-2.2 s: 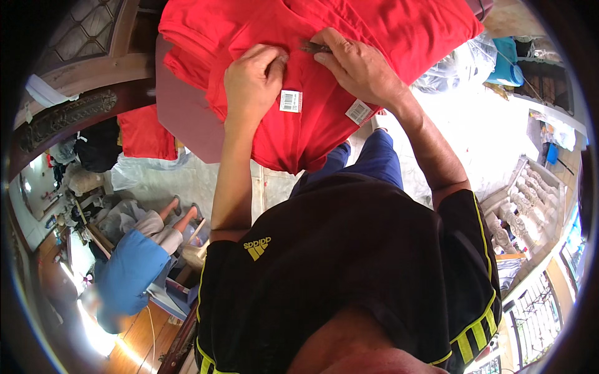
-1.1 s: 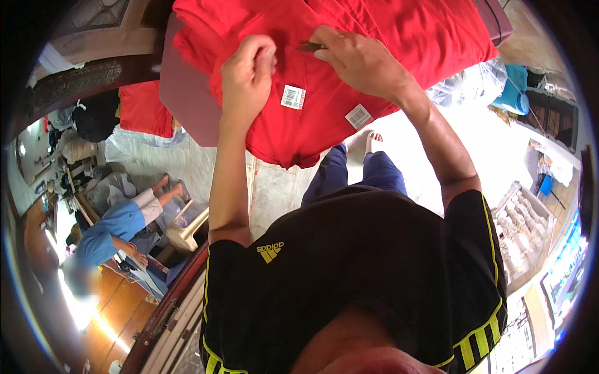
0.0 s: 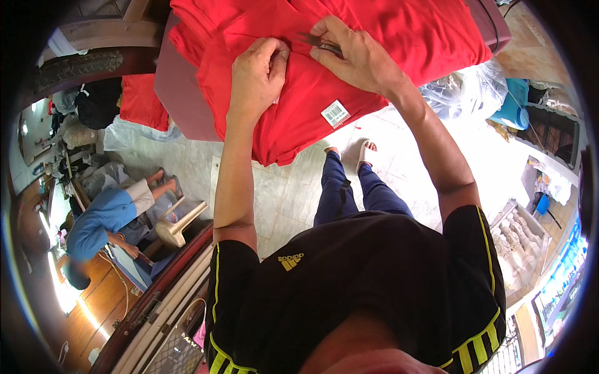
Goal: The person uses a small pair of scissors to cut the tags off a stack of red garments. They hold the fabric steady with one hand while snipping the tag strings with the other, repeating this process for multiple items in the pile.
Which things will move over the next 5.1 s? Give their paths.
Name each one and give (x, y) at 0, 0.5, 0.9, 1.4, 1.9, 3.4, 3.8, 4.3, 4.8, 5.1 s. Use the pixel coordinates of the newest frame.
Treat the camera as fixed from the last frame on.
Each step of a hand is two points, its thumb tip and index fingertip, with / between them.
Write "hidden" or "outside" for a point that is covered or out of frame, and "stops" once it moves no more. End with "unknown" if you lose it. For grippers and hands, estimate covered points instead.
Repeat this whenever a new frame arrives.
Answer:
small metal thread snips: (321, 43) (300, 52) (293, 54) (324, 50) (336, 49) (312, 61) (304, 63) (302, 62) (328, 61) (330, 59)
red garment with barcode tags: (298, 89) (297, 91) (294, 91) (293, 88) (307, 88) (298, 99) (297, 101) (296, 99) (294, 93) (295, 87)
left hand: (282, 53)/(284, 50) (274, 46)/(272, 44) (273, 45)/(270, 44) (267, 48)/(266, 41) (306, 67)/(306, 55) (290, 58)/(287, 57) (288, 59)/(289, 54) (287, 59)/(289, 53) (269, 47)/(277, 31) (259, 65)/(266, 57)
right hand: (313, 50)/(318, 31) (306, 60)/(312, 46) (301, 58)/(303, 45) (324, 55)/(327, 45) (333, 55)/(336, 46) (313, 70)/(320, 56) (310, 69)/(319, 58) (312, 67)/(314, 57) (331, 71)/(330, 56) (332, 63)/(321, 50)

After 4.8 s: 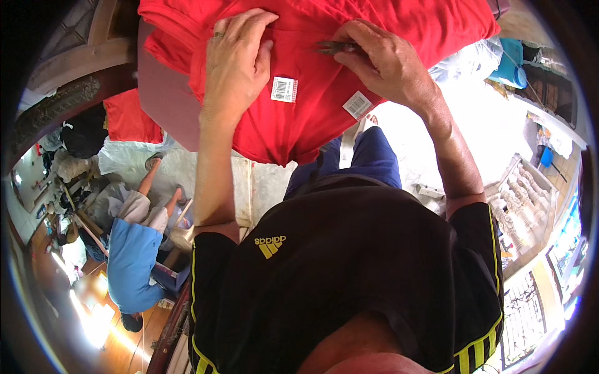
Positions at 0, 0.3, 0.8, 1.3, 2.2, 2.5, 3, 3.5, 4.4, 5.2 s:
small metal thread snips: (337, 47) (338, 44) (354, 85) (340, 70) (337, 67) (337, 66) (341, 63) (354, 81) (431, 47) (411, 70)
red garment with barcode tags: (304, 86) (305, 80) (312, 82) (296, 62) (297, 78) (292, 74) (294, 74) (306, 67) (364, 50) (393, 33)
left hand: (267, 38)/(274, 19) (260, 60)/(267, 51) (296, 90)/(292, 80) (305, 87)/(302, 85) (276, 125)/(271, 120) (290, 107)/(292, 92) (318, 187)/(316, 182) (294, 92)/(293, 84) (351, 104)/(349, 89) (365, 65)/(357, 54)
right hand: (341, 57)/(338, 41) (340, 48)/(328, 35) (359, 77)/(345, 70) (345, 85)/(340, 62) (345, 74)/(341, 62) (340, 73)/(337, 60) (342, 71)/(338, 58) (341, 90)/(343, 75) (401, 54)/(393, 47) (391, 72)/(383, 65)

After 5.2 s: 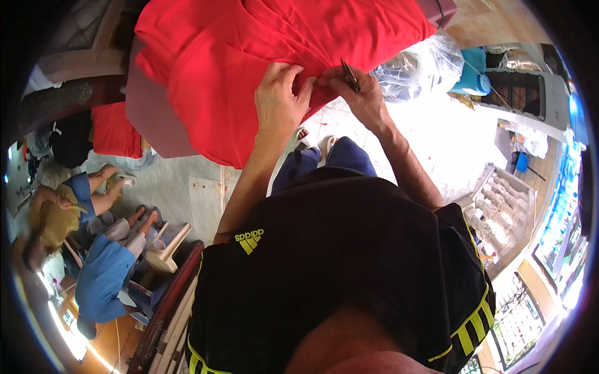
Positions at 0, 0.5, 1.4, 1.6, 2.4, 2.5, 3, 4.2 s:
small metal thread snips: (350, 77) (316, 88) (335, 66) (321, 56) (268, 33) (259, 35) (277, 7) (333, 51)
red garment with barcode tags: (332, 47) (321, 50) (324, 37) (309, 24) (321, 2) (326, 1) outside hidden
red garment with barcode tags: (234, 103) (234, 84) (215, 79) stops
left hand: (308, 77)/(300, 68) (292, 77)/(293, 74) (321, 111)/(313, 100) (323, 119)/(315, 102) (259, 87)/(252, 76) (263, 89)/(256, 78) (266, 94)/(261, 74) (249, 136)/(245, 123)
right hand: (331, 81)/(325, 76) (317, 97)/(320, 84) (337, 66)/(328, 61) (304, 66)/(298, 55) (248, 41)/(260, 40) (241, 46)/(256, 40) (258, 13)/(266, 12) (309, 60)/(308, 57)

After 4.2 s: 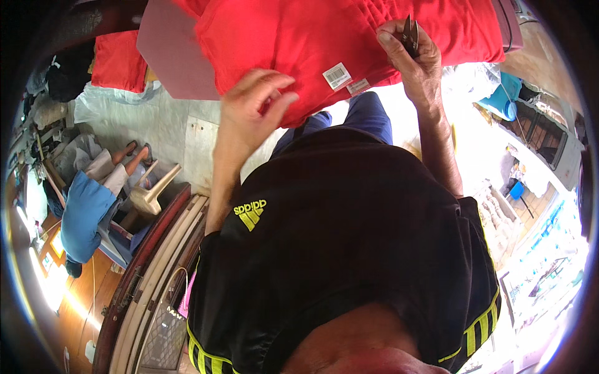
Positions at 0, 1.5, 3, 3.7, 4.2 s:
small metal thread snips: (411, 37) (389, 26) (385, 15) (451, 57) (377, 43)
red garment with barcode tags: (295, 47) (295, 47) (295, 47) (393, 33) (430, 21)
left hand: (291, 94)/(290, 78) (268, 113)/(269, 116) (311, 116)/(301, 111) (351, 48)/(367, 34) (310, 43)/(319, 32)
right hand: (383, 36)/(381, 31) (367, 32)/(357, 29) (378, 20)/(358, 20) (428, 59)/(423, 51) (372, 58)/(364, 39)

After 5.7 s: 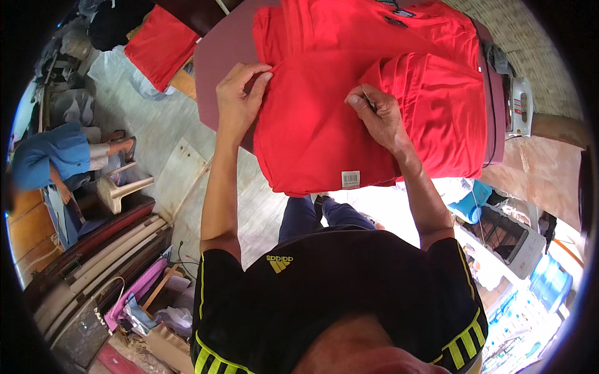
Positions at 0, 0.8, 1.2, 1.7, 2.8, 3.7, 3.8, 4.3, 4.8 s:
small metal thread snips: (369, 100) (410, 129) (365, 156) (376, 131) (368, 125) (380, 117) (379, 118) (361, 116) (362, 119)
red garment with barcode tags: (314, 126) (347, 138) (349, 146) (346, 148) stops
left hand: (269, 75)/(267, 66) (343, 96)/(356, 89) (358, 122)/(357, 105) (353, 102)/(351, 103) (353, 105)/(350, 104) (355, 117)/(353, 110) (352, 113)/(351, 111) (351, 105)/(351, 105) (350, 111)/(352, 109)
right hand: (347, 98)/(346, 98) (382, 130)/(385, 126) (373, 150)/(374, 141) (369, 140)/(384, 132) (369, 134)/(379, 128) (379, 128)/(386, 120) (378, 128)/(384, 122) (364, 125)/(374, 120) (363, 128)/(374, 123)

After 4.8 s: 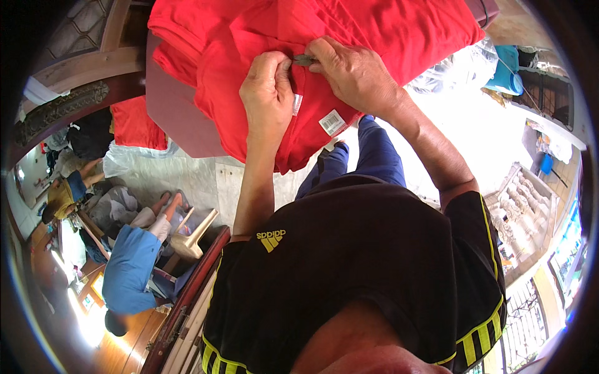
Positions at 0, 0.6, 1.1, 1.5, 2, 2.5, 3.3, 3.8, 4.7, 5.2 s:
small metal thread snips: (303, 60) (322, 47) (307, 50) (314, 46) (329, 46) (325, 55) (332, 53) (333, 59) (349, 59) (347, 65)
red garment with barcode tags: (309, 103) (314, 99) (311, 101) (310, 101) (287, 79) (310, 99) (316, 101) (287, 80) (317, 95) (321, 98)
left hand: (286, 62)/(285, 60) (304, 53)/(293, 48) (285, 48)/(283, 52) (281, 52)/(280, 55) (318, 119)/(317, 120) (289, 61)/(285, 59) (303, 71)/(305, 64) (300, 116)/(303, 103) (307, 65)/(306, 52) (314, 56)/(311, 54)
right hand: (312, 66)/(318, 54) (328, 54)/(329, 44) (316, 59)/(323, 49) (317, 57)/(323, 46) (327, 58)/(328, 44) (330, 60)/(323, 43) (328, 61)/(329, 42) (324, 66)/(326, 47) (346, 62)/(352, 52) (347, 75)/(354, 60)

